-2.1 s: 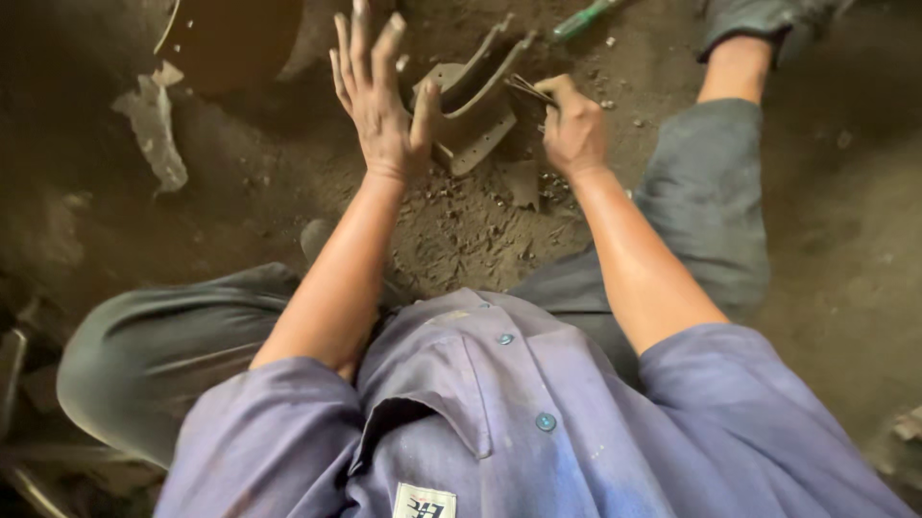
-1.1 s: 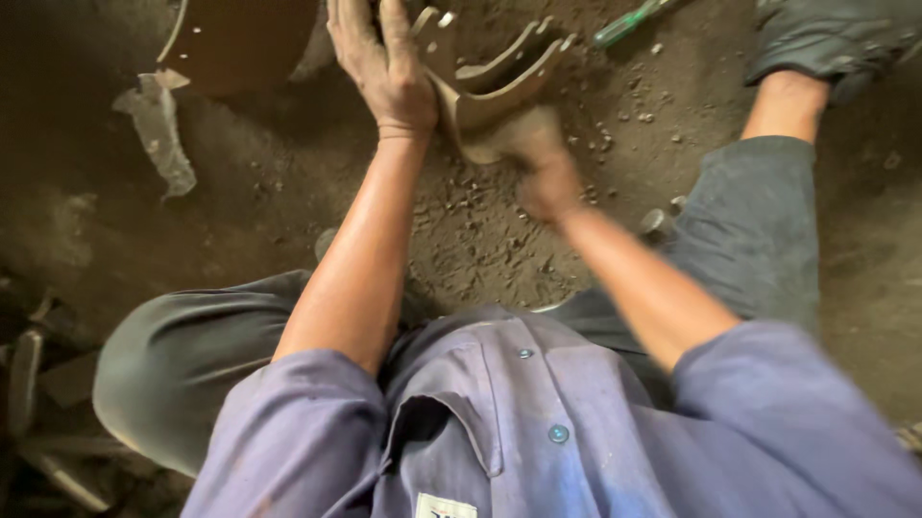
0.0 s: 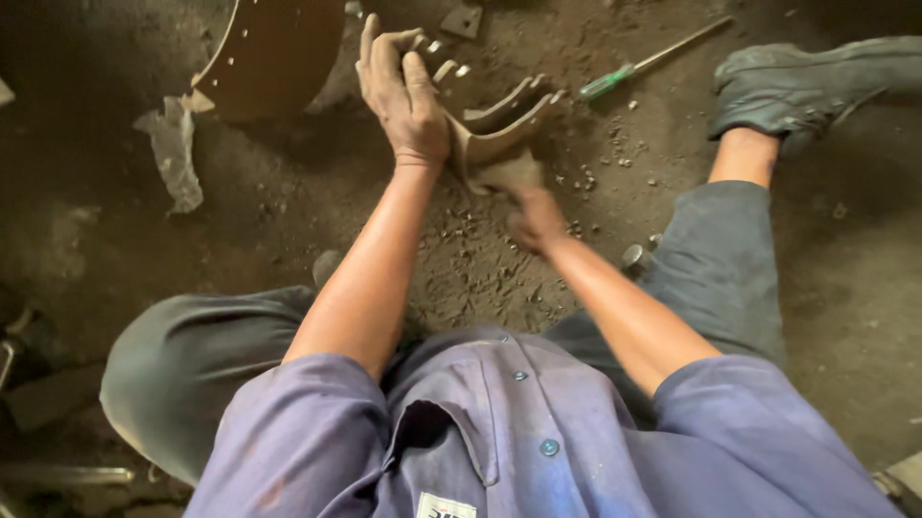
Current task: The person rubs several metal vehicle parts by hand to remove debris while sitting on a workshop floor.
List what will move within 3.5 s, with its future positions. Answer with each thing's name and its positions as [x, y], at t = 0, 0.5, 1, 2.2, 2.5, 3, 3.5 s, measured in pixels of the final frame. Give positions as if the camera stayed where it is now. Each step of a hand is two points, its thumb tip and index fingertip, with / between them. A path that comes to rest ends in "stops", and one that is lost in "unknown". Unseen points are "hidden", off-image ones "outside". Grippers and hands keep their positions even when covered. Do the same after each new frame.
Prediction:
curved metal brake shoe: [481, 138] [460, 141] [455, 130] [463, 133] [465, 134] [453, 143] [454, 133]
folded piece of sandpaper: [504, 176] [480, 192] [463, 175] [446, 106] [470, 178] [480, 171] [479, 170]
left hand: [414, 55]/[418, 41] [389, 45]/[372, 25] [384, 47]/[368, 28] unknown
right hand: [500, 195]/[487, 170] [484, 187]/[472, 170] [476, 183]/[466, 163] [460, 159]/[449, 126] [482, 186]/[469, 162] [479, 193]/[469, 172] [496, 192]/[471, 161]

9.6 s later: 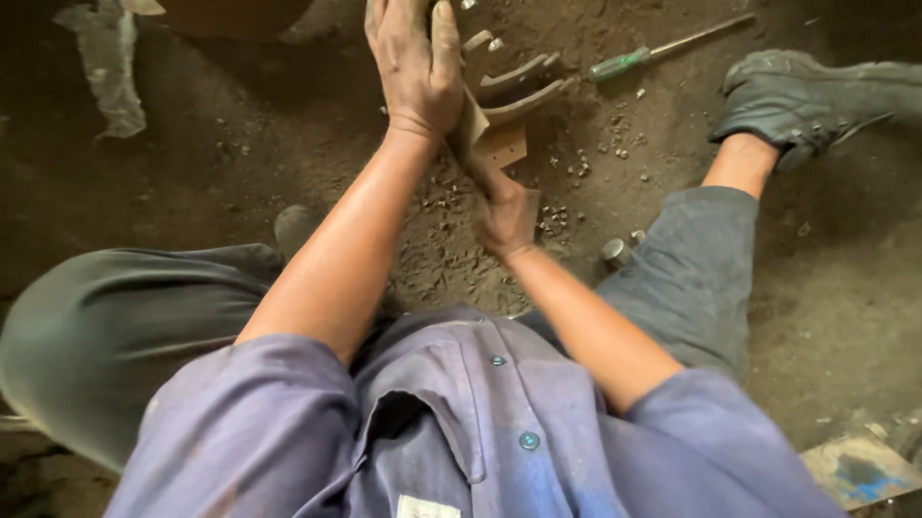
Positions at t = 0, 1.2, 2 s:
curved metal brake shoe: [484, 112] [495, 119] [501, 123]
folded piece of sandpaper: [470, 158] [477, 162] [544, 157]
right hand: [476, 179]/[469, 153] [490, 172]/[480, 149] [563, 175]/[544, 160]

